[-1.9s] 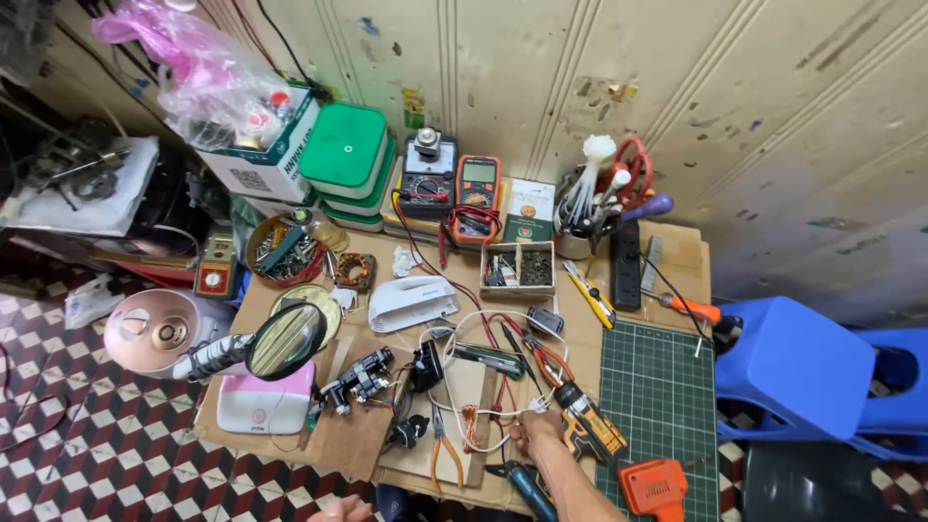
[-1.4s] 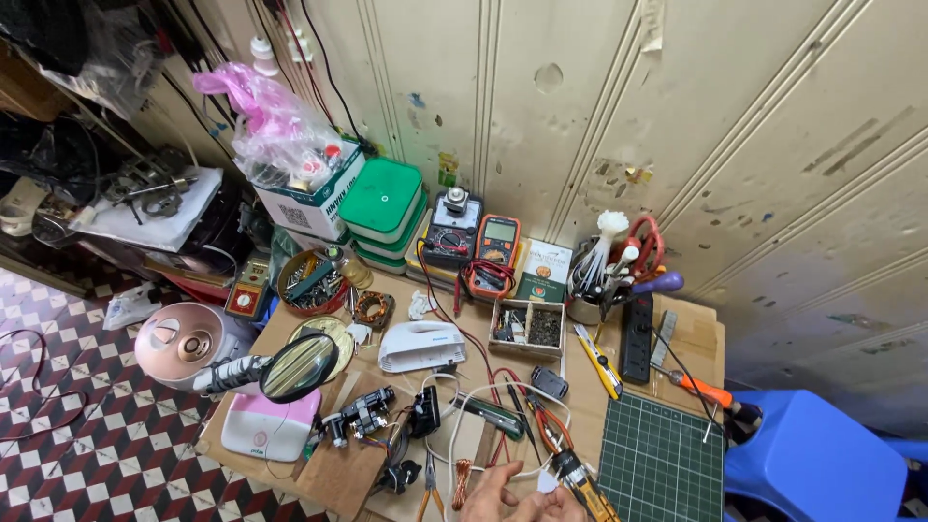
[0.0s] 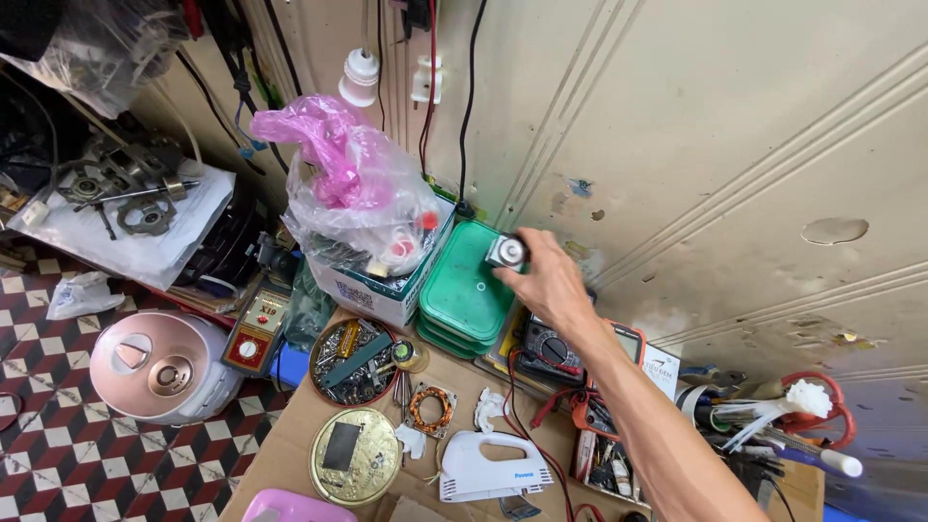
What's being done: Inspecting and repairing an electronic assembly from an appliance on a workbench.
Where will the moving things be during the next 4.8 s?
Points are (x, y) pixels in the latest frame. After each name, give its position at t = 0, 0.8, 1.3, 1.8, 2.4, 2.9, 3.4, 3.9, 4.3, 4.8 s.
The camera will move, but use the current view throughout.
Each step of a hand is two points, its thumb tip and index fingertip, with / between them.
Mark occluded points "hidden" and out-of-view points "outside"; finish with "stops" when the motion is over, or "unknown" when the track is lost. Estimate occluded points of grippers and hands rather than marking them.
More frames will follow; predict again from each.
small black and silver component: (508, 252) (508, 274) stops
right hand: (499, 272)/(517, 234) (611, 413)/(604, 411) outside outside outside outside outside outside outside outside

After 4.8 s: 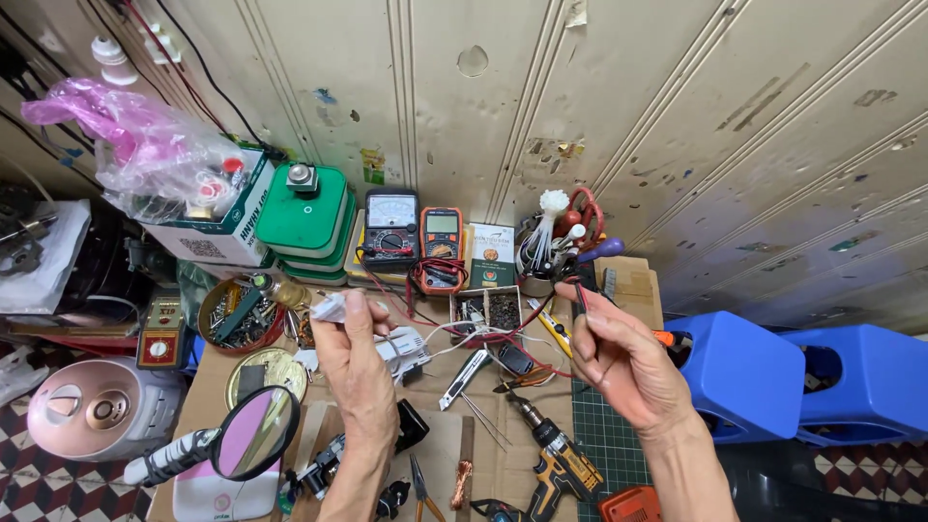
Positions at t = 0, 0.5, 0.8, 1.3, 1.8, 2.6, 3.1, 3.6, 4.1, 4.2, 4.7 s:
white power plug with cord: (329, 307) (539, 394) (523, 366) (515, 398) (495, 366) (494, 381) (490, 380) (484, 372) (488, 371) (489, 370) (494, 378)
red multimeter probe: (581, 300) (576, 293) (619, 330) (686, 387) (662, 422) (624, 428) (616, 419) (541, 383) (523, 413) (524, 413) (523, 404)
black multimeter probe: hidden hidden hidden (661, 357) (633, 374) (544, 387) (539, 391) (515, 371) (494, 372) stops
left hand: (353, 302)/(364, 308) (566, 405)/(548, 377) (555, 356)/(557, 355) (550, 393)/(552, 401) (500, 349)/(514, 347) (491, 356)/(497, 352) (485, 355)/(493, 356) (477, 350)/(480, 354) (480, 356)/(484, 358) stops
right hand: (597, 318)/(563, 289) (579, 300)/(555, 272) (628, 366)/(599, 395) (679, 343)/(650, 336) (632, 389)/(625, 369) (588, 412)/(561, 422) (584, 395)/(562, 392) (555, 392)/(543, 368) (512, 381)/(496, 365) (513, 383)/(497, 366) (519, 384)/(504, 368)

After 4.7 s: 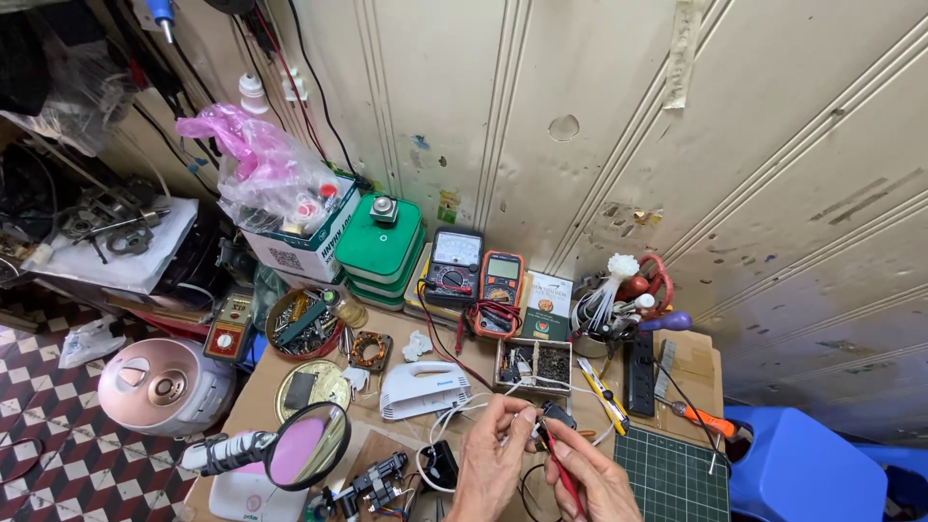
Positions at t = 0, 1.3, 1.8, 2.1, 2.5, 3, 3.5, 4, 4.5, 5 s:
white power plug with cord: (529, 434) (640, 455) (602, 470) stops
red multimeter probe: (563, 471) hidden hidden (636, 472) (645, 498) stops
black multimeter probe: (542, 435) hidden (615, 473) (614, 479) (627, 485) stops
left hand: (531, 414)/(531, 415) (602, 468)/(597, 451) outside outside (285, 491)/(294, 478) outside/(335, 471) outside/(354, 463) (351, 514)/(354, 451) outside/(351, 446) outside/(352, 456)
right hand: (562, 449)/(548, 428) (593, 497)/(592, 478) (654, 457)/(645, 459) (624, 488)/(624, 491) outside outside outside outside outside (439, 521)/(467, 506)

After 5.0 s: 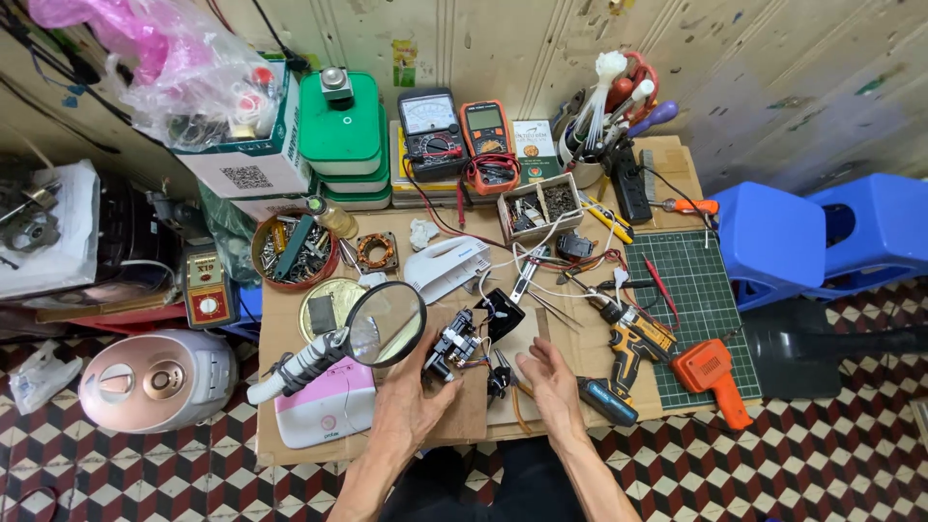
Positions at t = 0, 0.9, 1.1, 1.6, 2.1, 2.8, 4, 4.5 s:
mixer motor assembly with wires: (455, 347) (456, 355) (456, 355) (469, 356) (457, 364) (455, 366) (454, 366) (459, 361)
black plastic housing: (502, 313) (501, 316) (503, 331) (509, 337) (489, 344) (485, 352) (471, 353) (475, 350)
left hand: (458, 385)/(428, 331) (443, 460)/(431, 447) (458, 454)/(444, 443) (489, 430)/(476, 418) (492, 409)/(470, 398) (499, 405)/(483, 395) (489, 432)/(479, 419) (487, 431)/(478, 417)
right hand: (521, 359)/(533, 343) (524, 327)/(517, 288) (527, 329)/(518, 281) (485, 317)/(471, 288) (474, 342)/(455, 313) (468, 337)/(450, 322) (478, 377)/(438, 340) (488, 366)/(447, 339)

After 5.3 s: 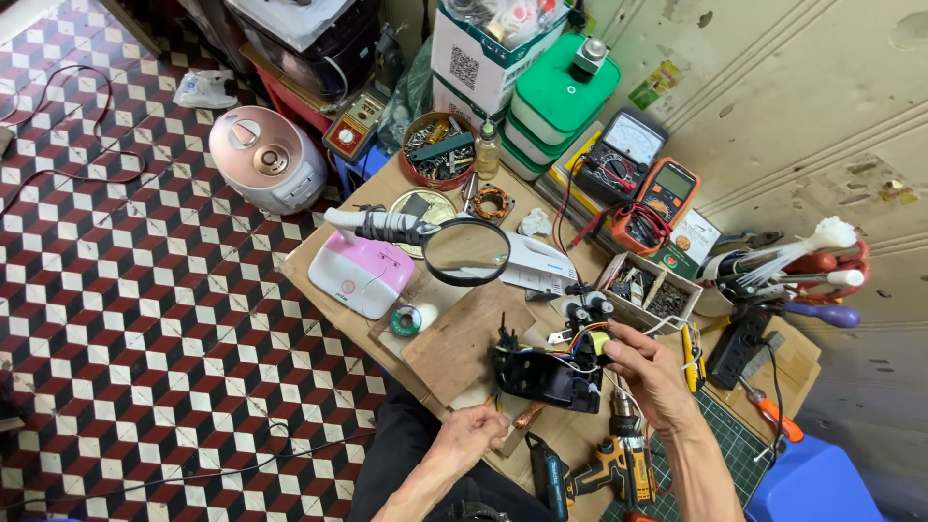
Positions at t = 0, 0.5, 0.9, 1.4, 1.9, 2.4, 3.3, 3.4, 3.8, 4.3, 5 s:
mixer motor assembly with wires: (589, 325) (629, 354) (503, 319) (492, 320) (518, 313) (535, 305) (545, 304) (546, 304) (540, 305) (535, 308) (528, 306)
black plastic housing: (547, 377) (548, 374) (475, 342) (472, 342) (481, 337) (488, 337) (496, 334) (496, 333) (491, 331) (496, 331) (490, 323)
left hand: (503, 423)/(506, 426) (505, 369)/(510, 359) (434, 354)/(442, 335) (428, 352)/(435, 349) (446, 336)/(448, 319) (442, 315)/(450, 303) (469, 289)/(469, 278) (472, 292)/(466, 280) (462, 315)/(445, 281) (496, 318)/(495, 310) (508, 320)/(510, 319)
right hand: (610, 348)/(601, 328) (654, 378)/(622, 350) (528, 334)/(512, 314) (512, 330)/(501, 316) (537, 331)/(533, 311) (542, 325)/(544, 309) (571, 317)/(540, 301) (569, 318)/(542, 297) (544, 324)/(547, 297) (526, 329)/(549, 298) (514, 341)/(545, 301)

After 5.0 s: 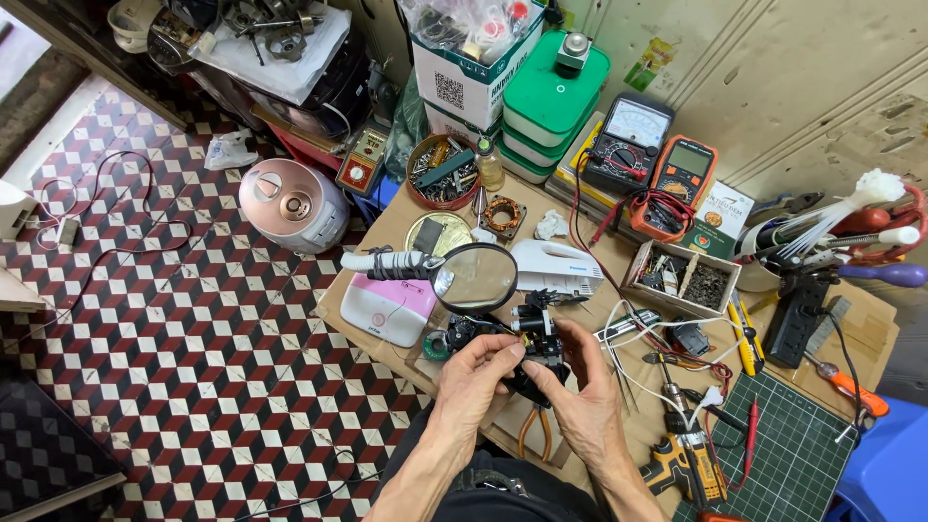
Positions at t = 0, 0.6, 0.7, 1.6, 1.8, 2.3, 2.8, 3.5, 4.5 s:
black plastic housing: (500, 355) (498, 354) (498, 354) (520, 371) (524, 373) (529, 379) stops
left hand: (517, 350)/(521, 348) (516, 346)/(516, 346) (516, 345)/(515, 347) (517, 352)/(508, 331) (520, 352)/(513, 334) (524, 351)/(517, 334) (523, 350)/(519, 335) (515, 350)/(517, 345) (511, 343)/(517, 346)
right hand: (527, 370)/(554, 323) (524, 370)/(552, 323) (523, 370)/(551, 322) (529, 364)/(553, 318) (532, 363)/(555, 318) (540, 358)/(559, 317) (542, 358)/(556, 319) (534, 364)/(552, 322) (533, 365)/(553, 322)

